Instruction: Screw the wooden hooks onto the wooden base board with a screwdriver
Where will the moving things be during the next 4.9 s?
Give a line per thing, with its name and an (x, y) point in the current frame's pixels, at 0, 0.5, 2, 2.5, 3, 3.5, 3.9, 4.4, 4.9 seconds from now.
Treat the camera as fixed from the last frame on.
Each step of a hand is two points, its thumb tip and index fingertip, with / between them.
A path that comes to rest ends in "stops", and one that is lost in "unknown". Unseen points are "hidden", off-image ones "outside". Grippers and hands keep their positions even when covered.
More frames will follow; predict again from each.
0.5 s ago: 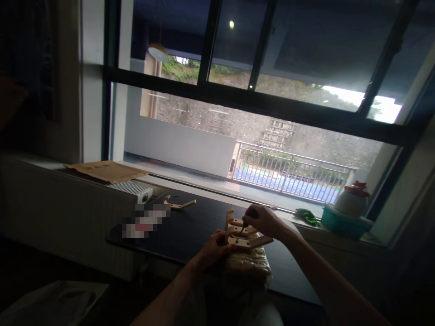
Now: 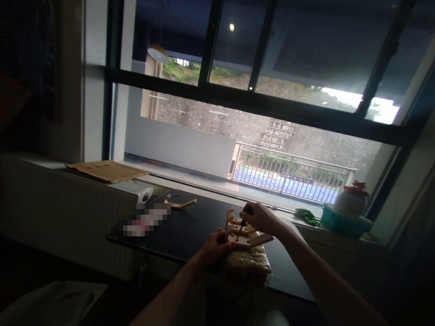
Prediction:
left hand: (237, 245)/(235, 241) (236, 244)/(234, 241) (231, 239)/(234, 221) (231, 237)/(236, 229) (230, 237)/(236, 224) stops

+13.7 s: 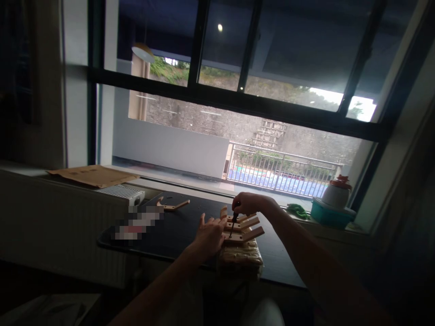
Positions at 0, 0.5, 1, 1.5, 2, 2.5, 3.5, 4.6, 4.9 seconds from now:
black-handled screwdriver: (235, 218) (235, 218) (235, 218) (235, 217) (236, 218) (236, 219) (237, 217) (238, 199) (239, 199)
left hand: (223, 234)/(229, 221) (223, 234)/(229, 221) (223, 234)/(228, 222) (223, 234)/(229, 221) (223, 235)/(229, 221) (223, 235)/(228, 221) (223, 237)/(230, 219) (233, 215)/(234, 207) (233, 217)/(233, 204)
right hand: (234, 214)/(234, 212) (234, 213)/(236, 211) (234, 213)/(235, 211) (233, 211)/(234, 210) (235, 212)/(236, 210) (234, 215)/(235, 213) (234, 209)/(236, 210) (236, 192)/(235, 193) (239, 192)/(234, 190)

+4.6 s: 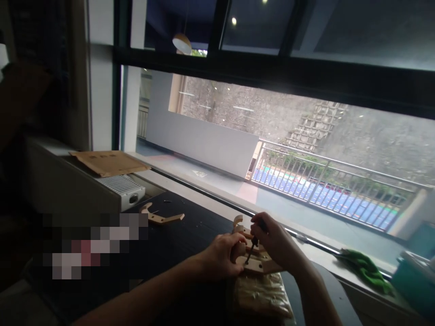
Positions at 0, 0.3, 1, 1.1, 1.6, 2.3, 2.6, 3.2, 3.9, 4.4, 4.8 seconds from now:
left hand: (241, 269)/(247, 251) (241, 270)/(245, 243) (237, 270)/(240, 244) (237, 270)/(240, 244) (237, 270)/(240, 244) (237, 270)/(241, 244) (237, 269)/(241, 244) (237, 269)/(241, 243) (237, 269)/(241, 243) (236, 265)/(245, 242) (237, 264)/(247, 245)
right hand: (253, 227)/(252, 227) (258, 229)/(250, 221) (261, 229)/(253, 219) (264, 229)/(255, 220) (259, 229)/(256, 226) (259, 230)/(257, 230) (260, 227)/(260, 233) (258, 231)/(260, 235) (260, 226)/(260, 231) (261, 225)/(260, 228) (265, 227)/(259, 224)

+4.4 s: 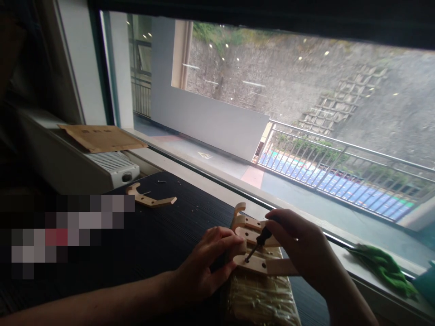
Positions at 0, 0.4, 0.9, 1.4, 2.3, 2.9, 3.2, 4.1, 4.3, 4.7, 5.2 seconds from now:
right hand: (266, 221)/(264, 222) (272, 224)/(264, 218) (271, 224)/(266, 222) (271, 220)/(267, 224) (273, 227)/(266, 231) (276, 227)/(265, 220) (272, 223)/(267, 218) (276, 228)/(266, 219) (274, 223)/(268, 219) (269, 225)/(263, 224) (268, 224)/(264, 222)

